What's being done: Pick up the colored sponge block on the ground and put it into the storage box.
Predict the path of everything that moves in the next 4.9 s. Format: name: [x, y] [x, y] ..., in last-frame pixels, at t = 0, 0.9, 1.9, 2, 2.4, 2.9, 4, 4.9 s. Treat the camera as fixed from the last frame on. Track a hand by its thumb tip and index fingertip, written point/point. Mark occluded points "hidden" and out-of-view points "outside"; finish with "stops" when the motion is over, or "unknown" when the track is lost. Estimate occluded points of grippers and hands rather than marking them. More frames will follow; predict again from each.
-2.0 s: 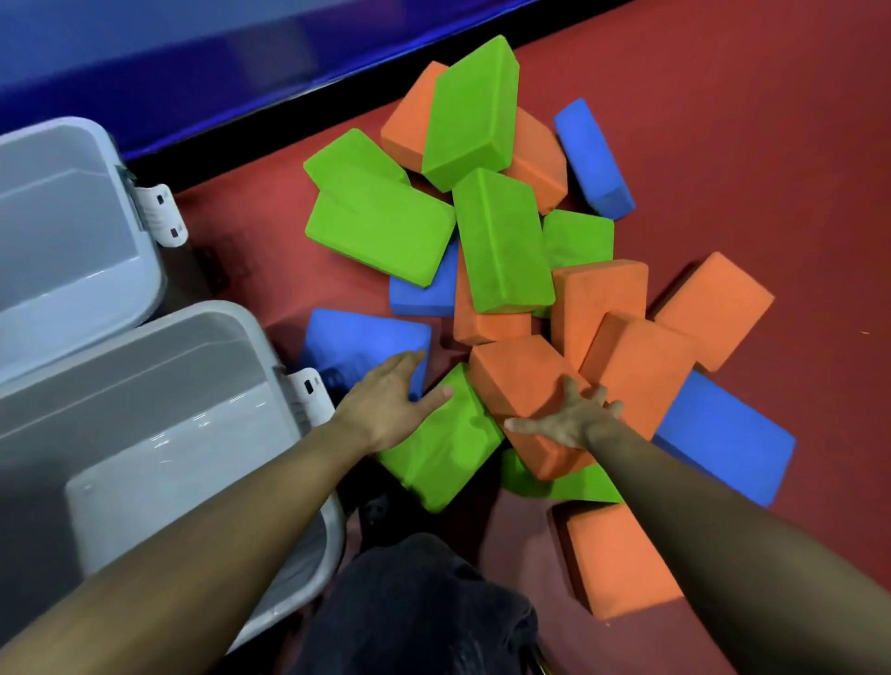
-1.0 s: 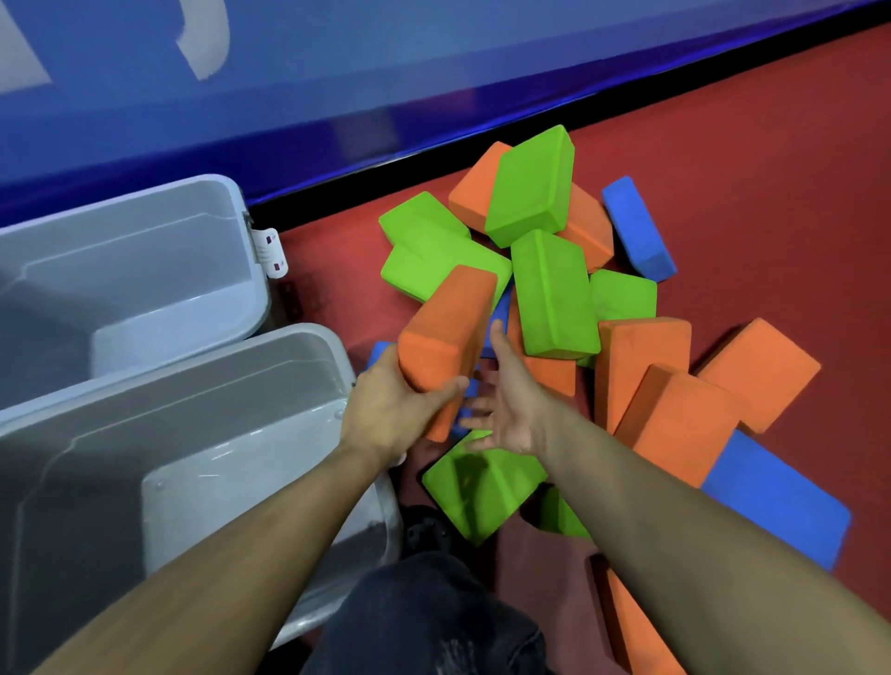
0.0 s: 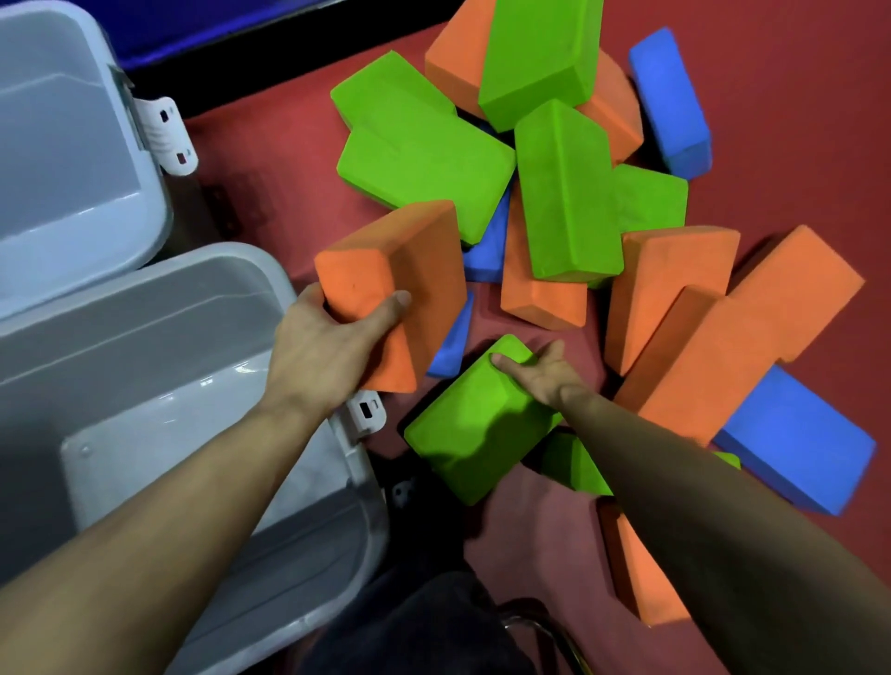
orange sponge block: [395, 290] [83, 263] [50, 539] [54, 545] [67, 499] [90, 508] stops
green sponge block: [482, 420] [471, 264] [145, 479] [148, 492] [189, 505] [235, 463] stops
orange sponge block: [537, 285] [537, 285] [537, 285] [537, 285] [537, 285] [537, 285] [537, 285] [516, 280]
right hand: [493, 356]/[546, 354] [393, 242]/[578, 136] outside outside outside outside/[25, 447] [585, 235]/[583, 290] [615, 220]/[592, 241]

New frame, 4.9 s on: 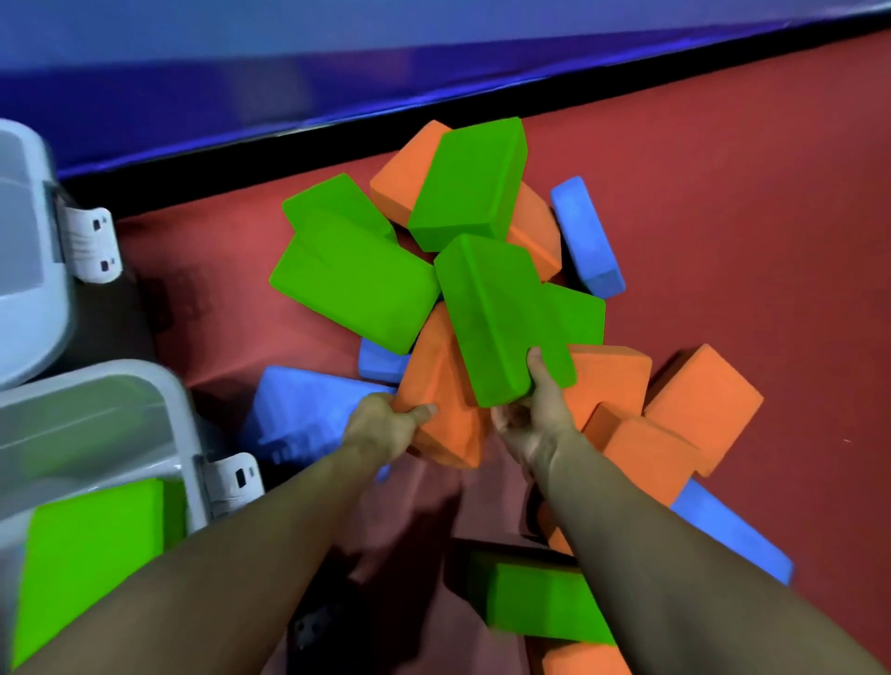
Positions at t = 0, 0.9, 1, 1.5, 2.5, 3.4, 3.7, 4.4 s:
orange sponge block: [441, 390] outside outside outside outside stops
green sponge block: [501, 317] outside outside [164, 625] stops
blue sponge block: [313, 418] [313, 418] [313, 418] [313, 418] [313, 418] [350, 425] [366, 426] [422, 443]
green sponge block: [354, 281] [354, 281] [354, 281] [354, 281] [354, 281] [327, 300] [335, 303] [411, 285]
left hand: [438, 404]/[413, 419] outside outside outside outside [316, 368]/[261, 365] [300, 375]/[248, 404] [416, 413]/[357, 421]
right hand: [524, 346]/[509, 360] outside/[28, 363] outside outside/[34, 526] outside/[82, 471] [340, 313]/[402, 296] [340, 321]/[397, 311] [414, 323]/[477, 300]

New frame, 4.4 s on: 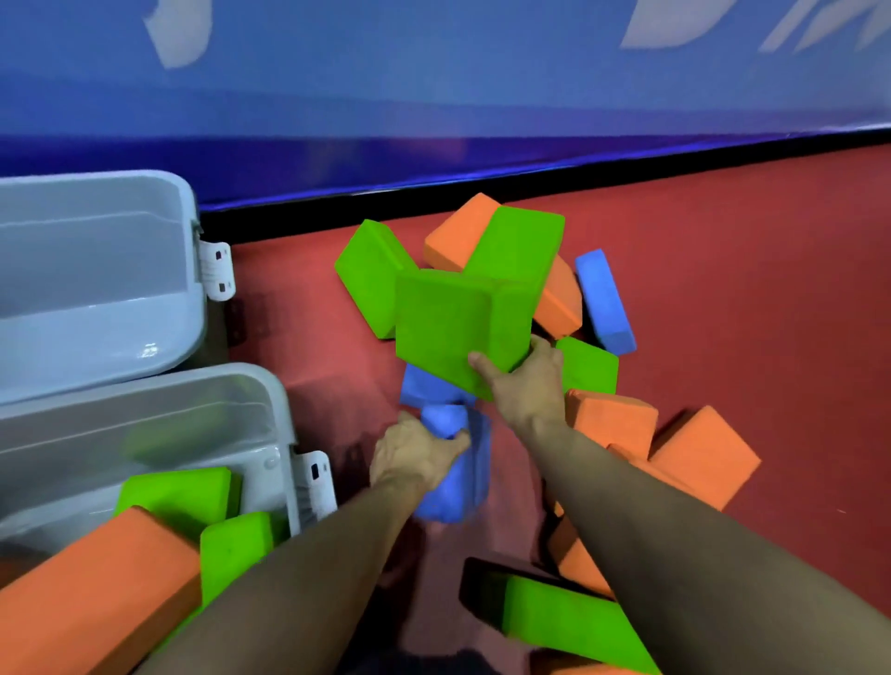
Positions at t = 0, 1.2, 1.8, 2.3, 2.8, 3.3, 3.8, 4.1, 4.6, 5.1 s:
blue sponge block: [454, 463] outside outside stops
green sponge block: [462, 327] [172, 478] [207, 481] stops
blue sponge block: [433, 387] [433, 387] [433, 387] [433, 387] [449, 356] [456, 375] [447, 387] [444, 389] [363, 359] outside
green sponge block: [517, 250] [517, 250] [517, 250] [517, 250] [514, 257] [534, 284] [495, 335] [490, 345] [465, 263] [216, 370]
left hand: [463, 430]/[409, 434] outside outside [424, 363]/[391, 367] [439, 385]/[403, 398] [431, 405]/[415, 418] [453, 403]/[431, 434] [450, 408]/[441, 426] [360, 376]/[343, 412] outside
right hand: [472, 356]/[519, 344] [54, 576]/[122, 420] [129, 533]/[187, 423] [487, 358]/[530, 351] [520, 265]/[520, 308] [558, 308]/[544, 350] [515, 358]/[508, 385] [512, 367]/[505, 392] [521, 308]/[494, 320] [84, 416]/[195, 453]

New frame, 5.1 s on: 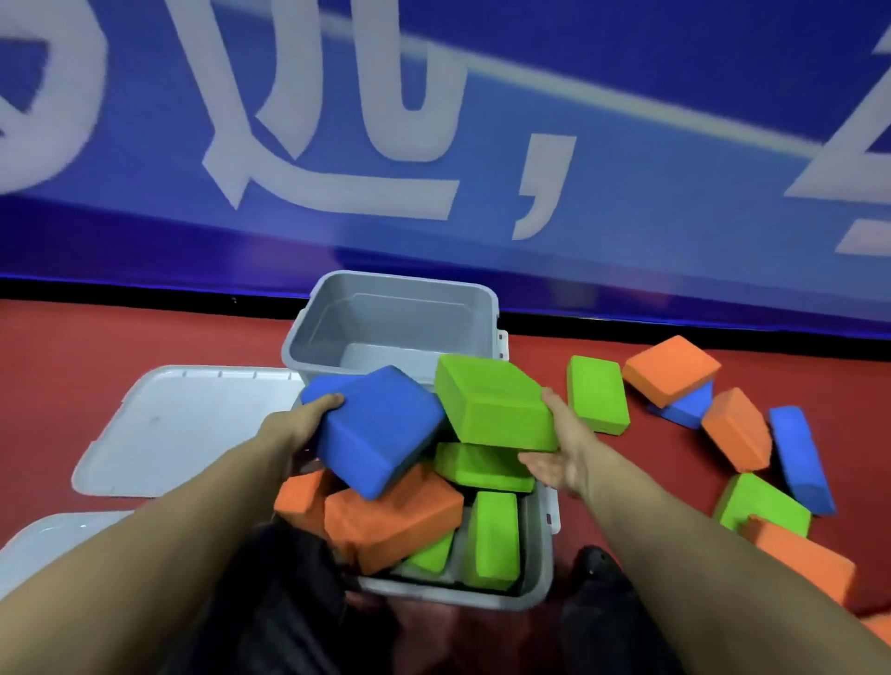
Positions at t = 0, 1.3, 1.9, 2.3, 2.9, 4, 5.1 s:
blue sponge block: [379, 429] [386, 495] stops
green sponge block: [494, 402] [461, 417] stops
orange sponge block: [799, 557] [799, 557] [799, 557] [801, 568] [796, 486] [332, 445] [343, 435]
orange sponge block: [806, 650] [806, 650] [806, 650] [798, 667] [847, 598] [583, 478] [450, 498]
left hand: [347, 398]/[322, 422] [670, 442]/[636, 429] [791, 529]/[758, 501] [796, 566]/[774, 522] [797, 475]/[759, 429] [307, 389]/[294, 379] [327, 453]/[297, 484]
right hand: [543, 385]/[542, 424] [728, 477]/[747, 468] [811, 597]/[843, 592] [798, 604]/[821, 604] [864, 563]/outside [544, 436]/[592, 401] [456, 446]/[468, 414]

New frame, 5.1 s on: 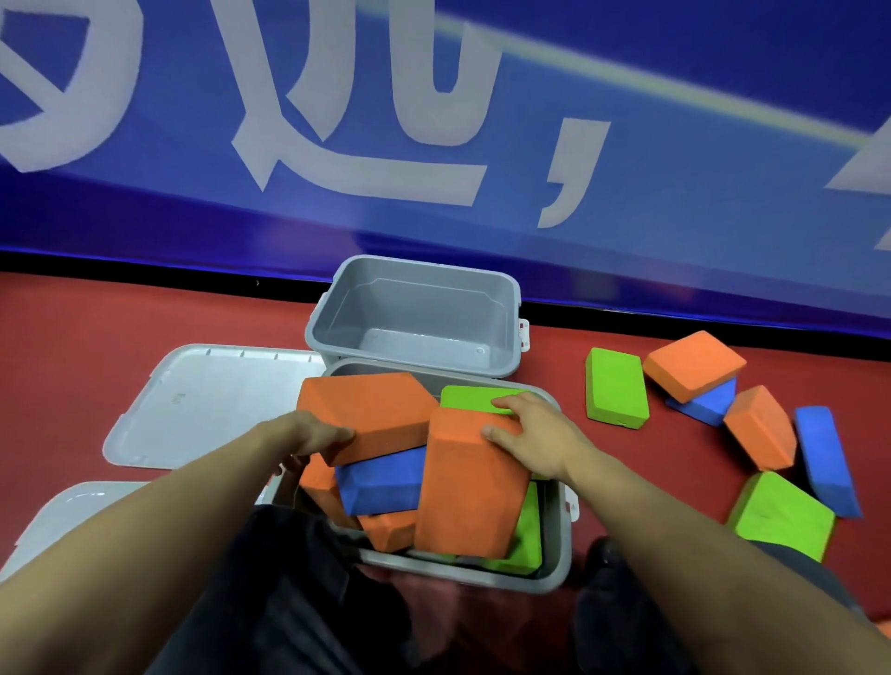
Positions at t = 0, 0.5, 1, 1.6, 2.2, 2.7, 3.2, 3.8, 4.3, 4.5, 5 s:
green sponge block: outside outside outside outside outside outside [494, 254] [358, 309] [391, 351] stops
orange sponge block: outside outside outside outside outside outside [656, 351] [455, 334] [454, 359] stops
left hand: [354, 431]/[324, 460] [508, 374]/[482, 355] outside/[881, 494] outside outside outside [528, 239]/[482, 250] [362, 295]/[353, 309] [415, 300]/[412, 314] [473, 296]/[465, 311] [694, 383]/[669, 393]
right hand: [483, 428]/[494, 398] [595, 418]/[602, 385] outside outside outside outside [691, 319]/[753, 325] [455, 317]/[492, 300] [479, 325]/[499, 308] [527, 337]/[548, 318] [741, 445]/[772, 434]

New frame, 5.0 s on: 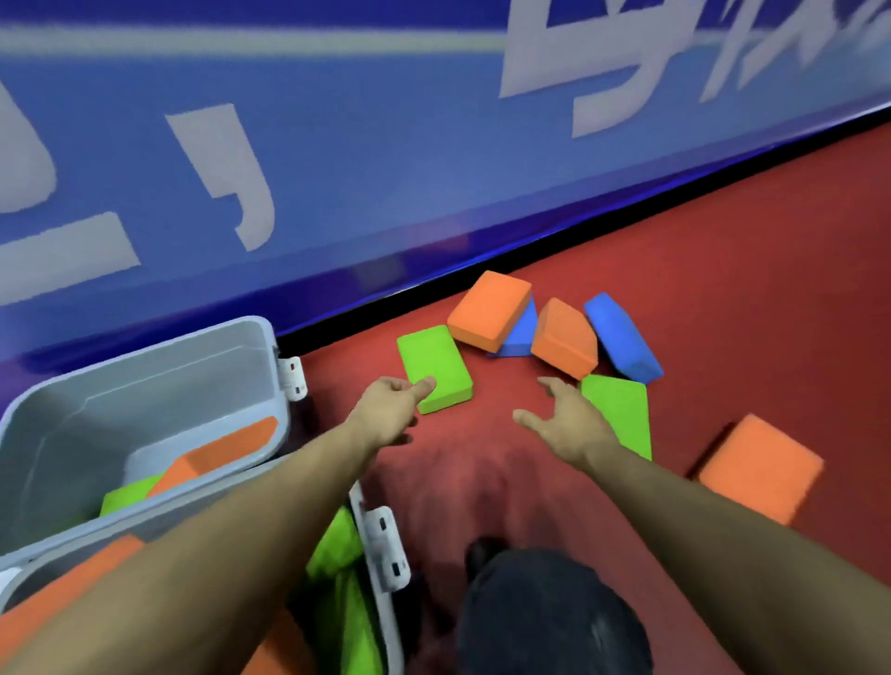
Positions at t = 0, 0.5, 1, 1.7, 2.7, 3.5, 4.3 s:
orange sponge block: [760, 469] [760, 469] [760, 469] [765, 474] [752, 426] [25, 297] [48, 441]
blue sponge block: outside outside outside [810, 615] [789, 616] [286, 307] [141, 402]
left hand: [434, 377]/[421, 398] [616, 406]/[593, 419] [751, 423]/[713, 432] [748, 492]/[695, 474] [732, 438]/[707, 449] [24, 310]/[46, 350] [229, 366]/[234, 387]
right hand: [514, 413]/[541, 378] [680, 505]/[710, 484] [787, 566]/[831, 558] [745, 571]/[790, 563] [757, 569]/[822, 591] [287, 310]/[362, 252] [320, 385]/[349, 339]

